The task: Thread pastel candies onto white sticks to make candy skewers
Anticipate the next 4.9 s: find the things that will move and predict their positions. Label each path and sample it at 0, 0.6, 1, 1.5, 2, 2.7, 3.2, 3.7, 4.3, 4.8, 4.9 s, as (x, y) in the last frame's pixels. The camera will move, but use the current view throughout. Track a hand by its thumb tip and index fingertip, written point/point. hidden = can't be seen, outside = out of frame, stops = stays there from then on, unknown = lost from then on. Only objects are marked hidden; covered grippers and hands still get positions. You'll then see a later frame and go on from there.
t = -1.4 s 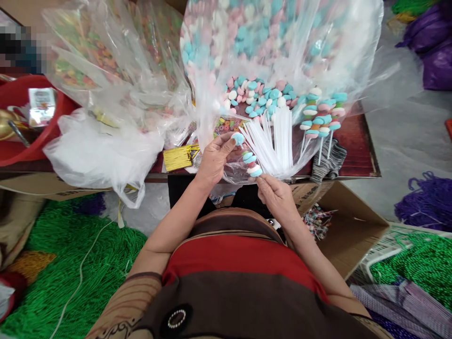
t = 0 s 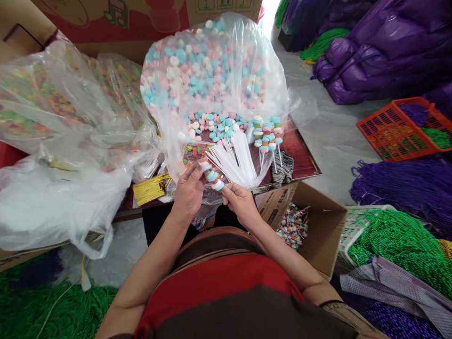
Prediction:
blue and white candy skewer: (213, 178) (256, 137) (250, 140) stops
white skewer stick: hidden hidden hidden (216, 164) (208, 173) (225, 169) (221, 169) stops
blue and pink macaron candy: (206, 167) (253, 126) (248, 130) stops
left hand: (203, 164)/(205, 162) (197, 166)/(198, 161) (190, 166)/(192, 162) (190, 169)/(192, 164) (204, 168)/(208, 164) (193, 152)/(198, 151) (192, 137)/(194, 131) (198, 140)/(196, 136) (216, 119)/(218, 116) (203, 132)/(205, 124) (201, 128)/(202, 118)
right hand: (220, 186)/(223, 197) (257, 153)/(258, 156) (237, 157)/(236, 158) (225, 160)/(224, 163) (210, 179)/(214, 180) (225, 167)/(229, 169) (224, 169)/(224, 172) (226, 170)/(224, 173) (225, 172)/(223, 174) stops

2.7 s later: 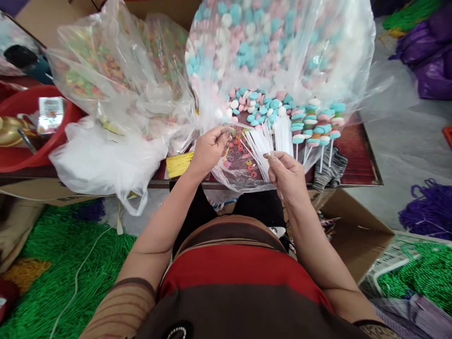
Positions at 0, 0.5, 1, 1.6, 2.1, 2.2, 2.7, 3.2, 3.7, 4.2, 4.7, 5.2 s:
white skewer stick: (264, 155) (257, 155) (259, 154) (258, 154) (257, 154) (257, 153) (261, 141) (248, 147) (255, 148) (255, 148) (259, 146) (262, 145)
pink and white macaron candy: hidden hidden hidden hidden hidden hidden (236, 137) (234, 149) (239, 147) (236, 151) (238, 146) (234, 145)
left hand: (230, 131)/(234, 130) (228, 115)/(230, 109) (233, 119)/(231, 115) (259, 96)/(261, 93) (241, 111)/(244, 102) (240, 106)/(243, 94) (232, 120)/(236, 128) (239, 148)/(239, 146) (240, 143)/(244, 147) (236, 140)/(244, 141) (243, 142)/(245, 136) (239, 139)/(239, 143)
right hand: (266, 153)/(266, 157) (263, 155)/(259, 159) (265, 157)/(258, 160) (262, 159)/(256, 161) (261, 161)/(256, 162) (262, 162)/(256, 162) (248, 142)/(247, 142) (239, 152)/(241, 158) (239, 148)/(243, 157) (234, 151)/(241, 153) (239, 148)/(245, 152) (257, 144)/(248, 146)

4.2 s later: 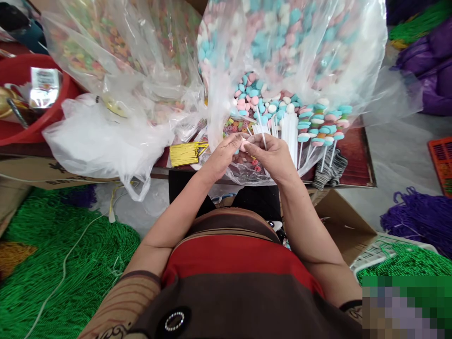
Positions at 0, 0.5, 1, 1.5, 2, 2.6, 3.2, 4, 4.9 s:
white skewer stick: (264, 141) (267, 140) (272, 139) (257, 154) (254, 155) (269, 184) (278, 169) (270, 176) (274, 174)
pink and white macaron candy: (244, 144) (246, 139) (242, 138) (245, 140) (246, 138) (265, 157) (278, 151) (267, 155) (272, 154)
left hand: (244, 133)/(252, 135) (252, 135)/(253, 130) (248, 132)/(247, 136) (242, 129)/(249, 133) (245, 134)/(247, 131) (265, 158)/(273, 155) (241, 134)/(237, 140) (238, 136)/(239, 139) (242, 141)/(243, 144)
right hand: (243, 143)/(249, 145) (247, 141)/(252, 145) (268, 137)/(257, 139) (254, 162)/(244, 161) (252, 167)/(247, 175) (259, 158)/(259, 177) (272, 161)/(265, 159) (264, 159)/(254, 161) (268, 160)/(258, 163)

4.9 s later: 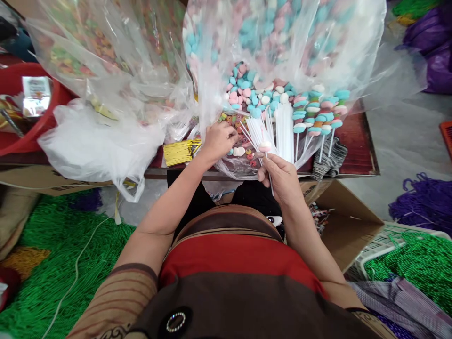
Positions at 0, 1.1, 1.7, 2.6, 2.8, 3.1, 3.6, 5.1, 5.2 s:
white skewer stick: (268, 168) (278, 162) (270, 167) (276, 161) (276, 160) (274, 161) (272, 163) (274, 153) (272, 153)
pink and white macaron candy: (265, 147) (277, 143) (265, 148) (275, 142) (275, 143) (272, 144) stops
small purple gummy ring: hidden hidden hidden hidden hidden hidden (231, 134) (272, 136) (269, 137)
left hand: (236, 136)/(237, 139) (230, 127)/(234, 131) (236, 134)/(234, 134) (231, 135)/(234, 138) (230, 141)/(232, 143) (235, 137)/(236, 141) (236, 139)/(237, 140) (236, 139)/(237, 140) (237, 149)/(235, 149)
right hand: (260, 154)/(252, 157) (273, 149)/(263, 151) (262, 153)/(253, 157) (271, 149)/(261, 149) (271, 149)/(261, 150) (269, 151)/(259, 151) (266, 154)/(255, 156) (271, 150)/(261, 153) (269, 151)/(259, 155)

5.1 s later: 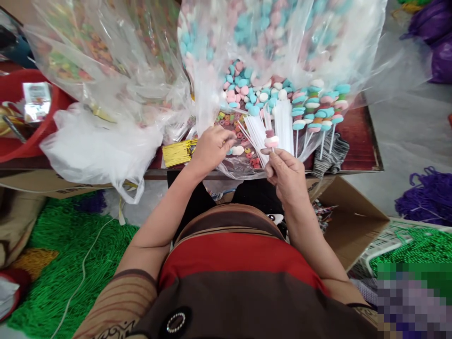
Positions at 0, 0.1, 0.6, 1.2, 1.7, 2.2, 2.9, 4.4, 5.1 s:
white skewer stick: (273, 151) (270, 151) (268, 151) (270, 152) (270, 146) (265, 147) (252, 166) (269, 154) (276, 151)
pink and white macaron candy: (272, 142) (270, 144) (267, 144) (269, 144) (270, 137) (265, 140) (251, 162) (269, 148) (276, 148)
white macaron candy: (239, 151) (239, 151) (241, 150) (244, 153) (251, 149) (243, 146) (239, 138) (266, 132) (275, 132)
small purple gummy ring: (270, 134) (267, 135) (264, 135) (267, 136) (268, 127) (263, 131) (248, 156) (267, 142) (275, 141)
left hand: (235, 138)/(236, 139) (236, 148)/(234, 148) (240, 151)/(238, 149) (243, 154)/(241, 152) (249, 153)/(252, 146) (244, 146)/(246, 144) (242, 140)/(240, 132) (228, 156)/(229, 155) (248, 104)/(254, 99)
right hand: (269, 148)/(260, 152) (267, 149)/(258, 153) (263, 151)/(256, 155) (266, 151)/(258, 155) (252, 151)/(256, 150) (262, 150)/(254, 154) (253, 173)/(241, 176) (265, 159)/(260, 157) (273, 158)/(266, 157)

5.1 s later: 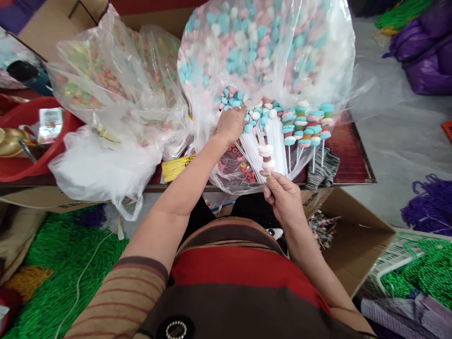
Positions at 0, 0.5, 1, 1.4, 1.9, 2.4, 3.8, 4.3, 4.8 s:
white skewer stick: (268, 168) (270, 166) (283, 156) (258, 145) (252, 148) (262, 157) (241, 171) (258, 164) (263, 163)
pink and white macaron candy: (268, 165) (270, 163) (284, 153) (257, 141) (252, 145) (261, 153) (241, 171) (258, 162) (263, 161)
white macaron candy: (266, 151) (267, 150) (284, 136) (253, 124) (250, 128) (257, 137) (232, 165) (251, 149) (257, 148)
small purple gummy ring: (267, 158) (268, 158) (283, 145) (255, 133) (251, 136) (259, 146) (236, 168) (254, 156) (260, 155)
blue and white macaron candy: hidden hidden hidden (243, 157) (240, 161) (214, 150) hidden hidden hidden
right hand: (266, 175)/(259, 173) (268, 174)/(260, 174) (272, 162)/(267, 164) (248, 151)/(249, 157) (240, 157)/(246, 161) (260, 163)/(253, 168) (245, 178)/(243, 183) (256, 172)/(257, 176) (262, 171)/(261, 175)

